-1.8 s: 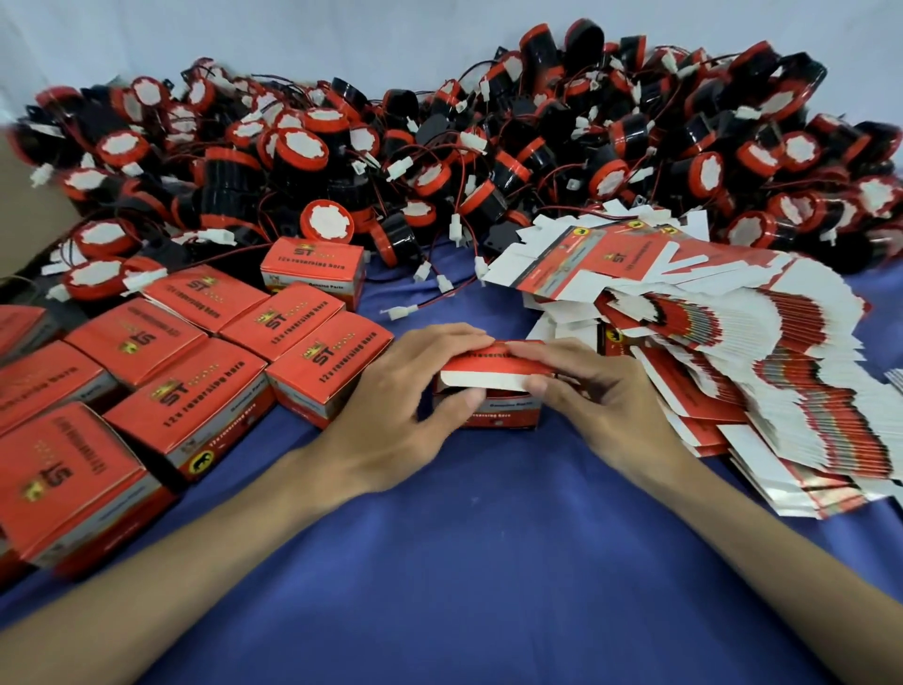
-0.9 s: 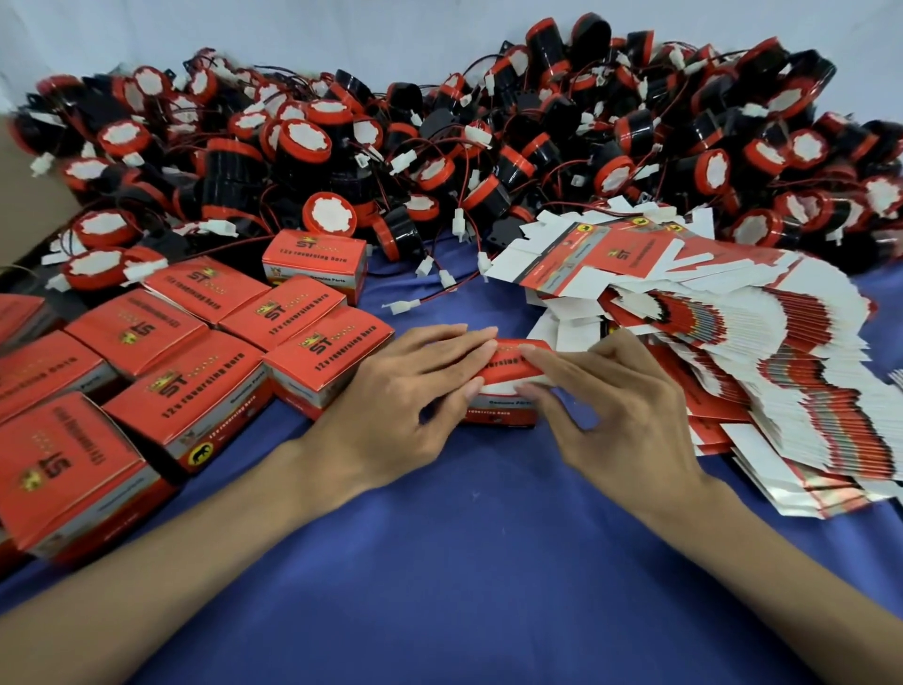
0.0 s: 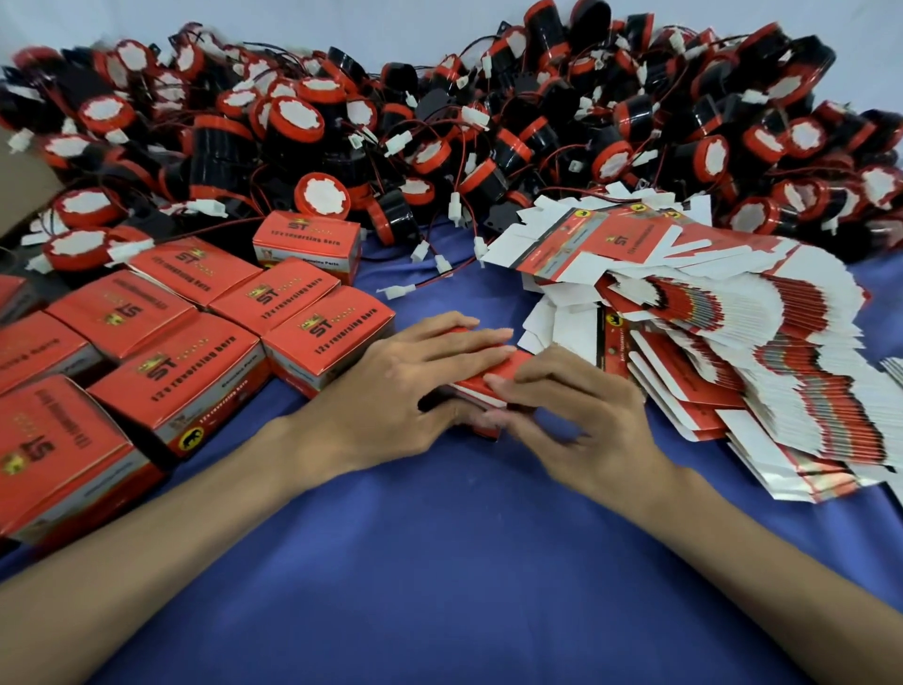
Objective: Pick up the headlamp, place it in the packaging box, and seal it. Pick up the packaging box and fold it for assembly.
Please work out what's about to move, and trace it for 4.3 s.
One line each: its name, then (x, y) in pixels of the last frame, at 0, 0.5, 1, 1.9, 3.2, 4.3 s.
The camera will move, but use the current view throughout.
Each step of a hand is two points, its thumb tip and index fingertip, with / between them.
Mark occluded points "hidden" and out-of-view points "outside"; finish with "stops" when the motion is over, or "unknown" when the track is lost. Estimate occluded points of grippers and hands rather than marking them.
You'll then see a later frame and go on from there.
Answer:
red packaging box: (487, 388) (484, 378) (436, 308) (440, 290) stops
red packaging box with white flaps: (600, 243) (600, 243) (599, 248) (509, 348) (496, 360) (490, 383)
left hand: (478, 399)/(498, 337) (479, 387)/(506, 337) (373, 327)/(423, 284) (521, 399)/(531, 402) (469, 368)/(489, 318) (510, 431)/(488, 282)
right hand: (491, 390)/(496, 374) (503, 378)/(499, 390) (581, 291)/(554, 280) (446, 421)/(509, 270) (467, 445)/(508, 283) (479, 436)/(535, 287)

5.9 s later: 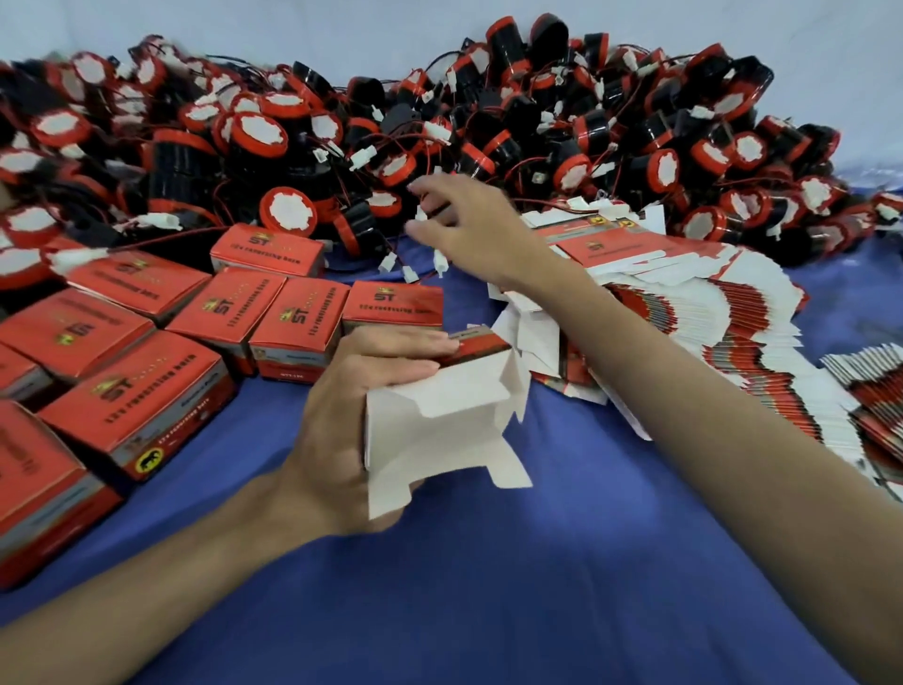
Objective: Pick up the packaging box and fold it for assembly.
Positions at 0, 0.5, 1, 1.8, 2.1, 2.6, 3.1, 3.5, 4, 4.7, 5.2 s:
red packaging box with white flaps: hidden (421, 397) (415, 377) (388, 357) (410, 392) (414, 399) (419, 390) (422, 380) (420, 391) (436, 392) (441, 395)
black and red headlamp: (357, 229) (343, 221) (479, 194) (524, 339) stops
right hand: (414, 218)/(415, 182) (331, 243)/(338, 191) (471, 154)/(471, 161) (475, 389)/(473, 316) (451, 398)/(425, 359) (463, 384)/(466, 350) (459, 372)/(447, 317) (444, 380)/(444, 324) (426, 381)/(438, 372) (448, 407)/(438, 350) (440, 403)/(431, 364)

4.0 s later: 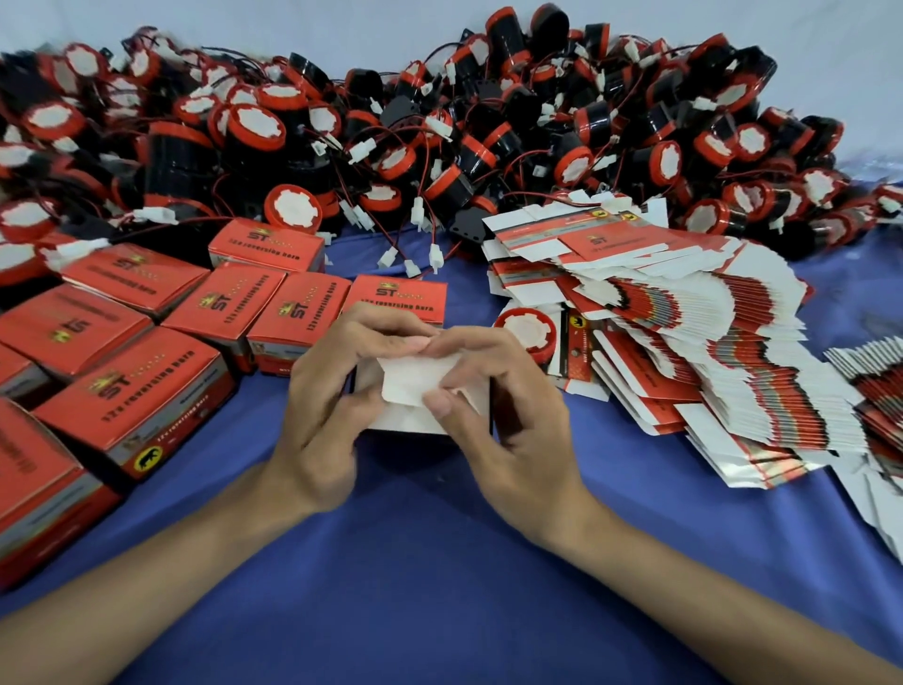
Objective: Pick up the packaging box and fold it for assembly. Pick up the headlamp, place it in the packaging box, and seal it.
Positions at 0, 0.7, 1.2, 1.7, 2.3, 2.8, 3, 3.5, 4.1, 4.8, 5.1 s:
red packaging box with white flaps: (423, 388) (438, 389) (444, 392) (444, 399) (432, 392) (433, 375) (434, 408) (425, 377) (438, 427) (447, 400) (449, 404)
black and red headlamp: (526, 333) (526, 333) (526, 333) (526, 333) (526, 333) (526, 333) (526, 333) (551, 345) (408, 358) (438, 359) (433, 366)
left hand: (388, 365)/(426, 338) (402, 371)/(427, 375) (432, 397)/(426, 388) (457, 429)/(419, 388) (459, 414)/(432, 324) (405, 359)/(399, 293) (429, 395)/(417, 370) (429, 361)/(405, 363) (439, 392)/(442, 337) (455, 398)/(426, 323) (456, 404)/(419, 329)
right hand: (429, 378)/(441, 369) (451, 405)/(441, 347) (443, 401)/(434, 361) (425, 449)/(426, 326) (441, 429)/(453, 320) (449, 398)/(442, 402) (450, 395)/(449, 382) (516, 352)/(547, 302) (389, 350)/(393, 260) (486, 368)/(418, 336) (450, 383)/(424, 333)

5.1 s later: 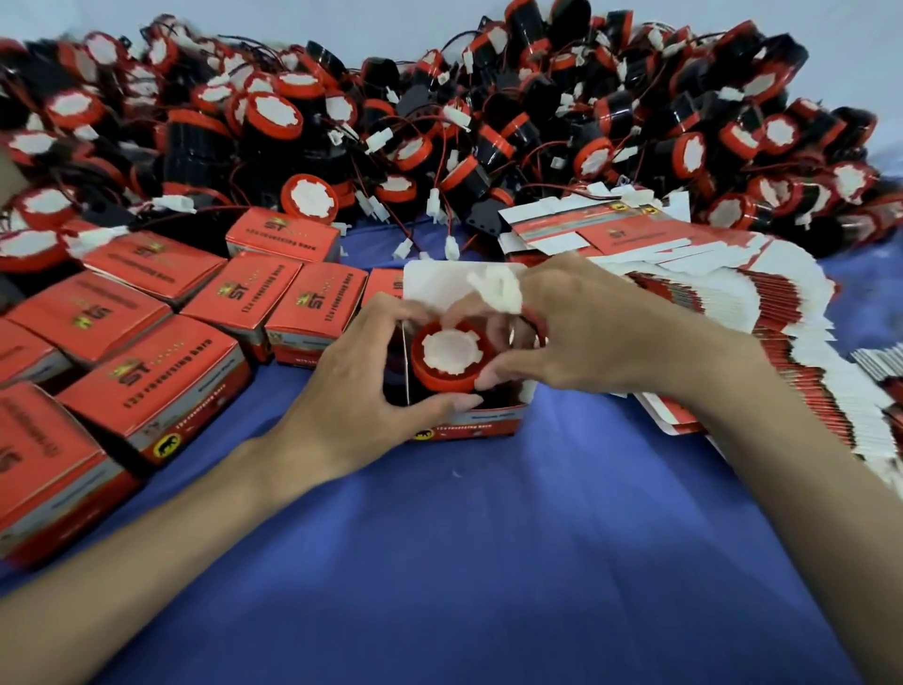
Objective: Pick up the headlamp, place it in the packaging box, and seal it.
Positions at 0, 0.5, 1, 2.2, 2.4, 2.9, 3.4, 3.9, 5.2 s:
red packaging box with white flaps: (466, 395) (455, 395) (462, 387) (455, 390) (440, 396) (442, 373) (445, 378) (447, 372) (466, 385)
black and red headlamp: (451, 356) (442, 355) (458, 333) (459, 367) (438, 370) (455, 370) hidden hidden (464, 379)
left hand: (473, 396)/(437, 318) (464, 387)/(440, 319) (471, 389)/(440, 294) (452, 371)/(442, 301) (446, 381)/(441, 292) (451, 385)/(441, 296) (465, 401)/(442, 299) (470, 414)/(443, 298) (452, 359)/(456, 316)
right hand: (467, 374)/(441, 323) (463, 389)/(417, 310) (498, 358)/(429, 293) (448, 308)/(454, 318) (415, 341)/(420, 343) (388, 375)/(421, 373) (415, 362)/(426, 368) (431, 379)/(435, 387) (511, 327)/(487, 309)

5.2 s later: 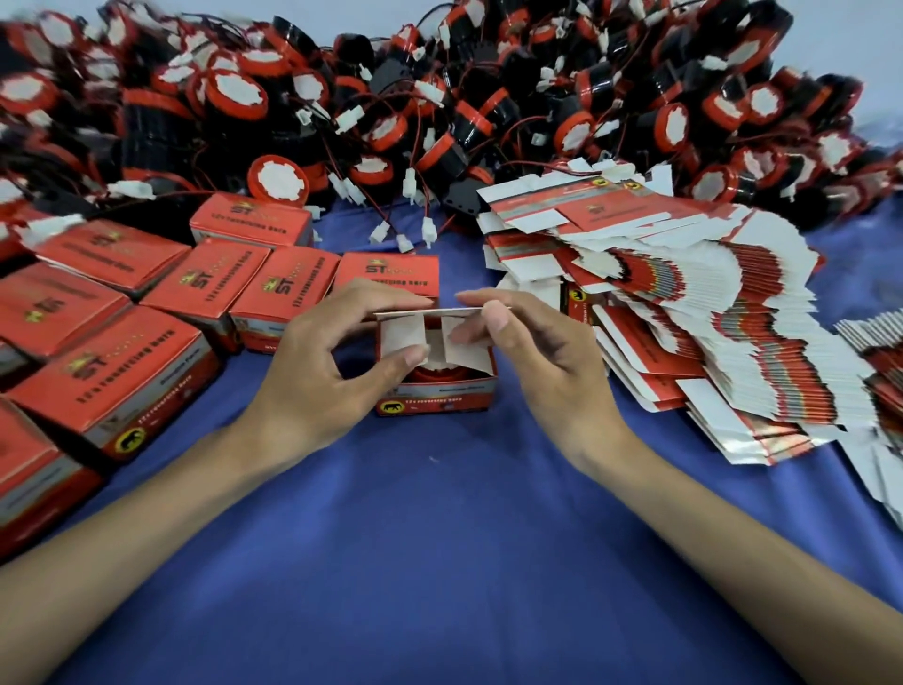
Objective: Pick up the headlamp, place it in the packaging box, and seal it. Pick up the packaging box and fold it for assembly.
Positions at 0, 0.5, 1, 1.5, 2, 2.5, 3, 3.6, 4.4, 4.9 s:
red packaging box with white flaps: (436, 367) (432, 362) (431, 368) (441, 370) (436, 363) (334, 310) (294, 339) stops
red and white folding carton: (581, 206) (581, 206) (581, 206) (581, 206) (581, 206) (605, 205) (483, 197) (419, 371) (422, 399) (436, 357)
left hand: (425, 342)/(429, 297) (420, 342)/(425, 285) (410, 360)/(428, 318) (429, 371)/(446, 326) (440, 379)/(437, 337) (306, 376)/(401, 331) (470, 391)/(494, 353) (475, 412)/(469, 324) (476, 416)/(431, 281) unknown
right hand: (484, 307)/(460, 289) (464, 346)/(457, 300) (482, 356)/(470, 321) (466, 365)/(461, 339) (470, 217)/(483, 236) (531, 224)/(530, 221) (591, 146)/(558, 97) (439, 358)/(474, 274) (366, 508)/(447, 261) (418, 404)/(481, 252)

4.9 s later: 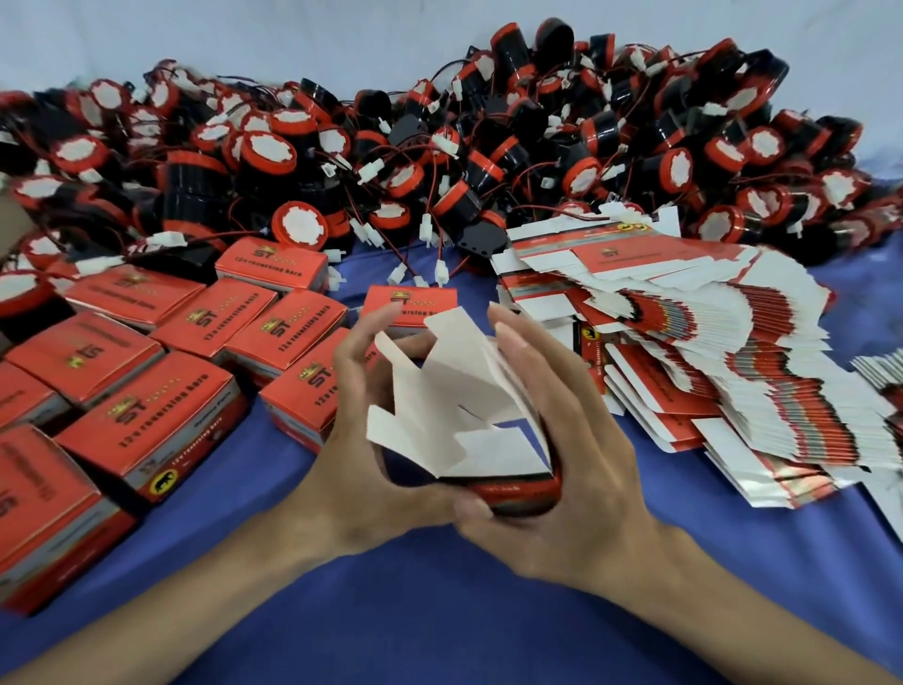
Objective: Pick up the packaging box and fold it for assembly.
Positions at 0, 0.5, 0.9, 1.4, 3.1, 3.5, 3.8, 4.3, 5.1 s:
red and white folding carton: (463, 417) (472, 379) (391, 374) (464, 406) (427, 439) (436, 448) (424, 468) (444, 466) (454, 493)
right hand: (441, 451)/(500, 308) (460, 440)/(542, 310) (493, 429)/(519, 300) (500, 428)/(555, 302) (477, 462)/(547, 399) (484, 473)/(505, 417) (519, 417)/(457, 401) (477, 451)/(490, 467) (478, 423)/(501, 452)

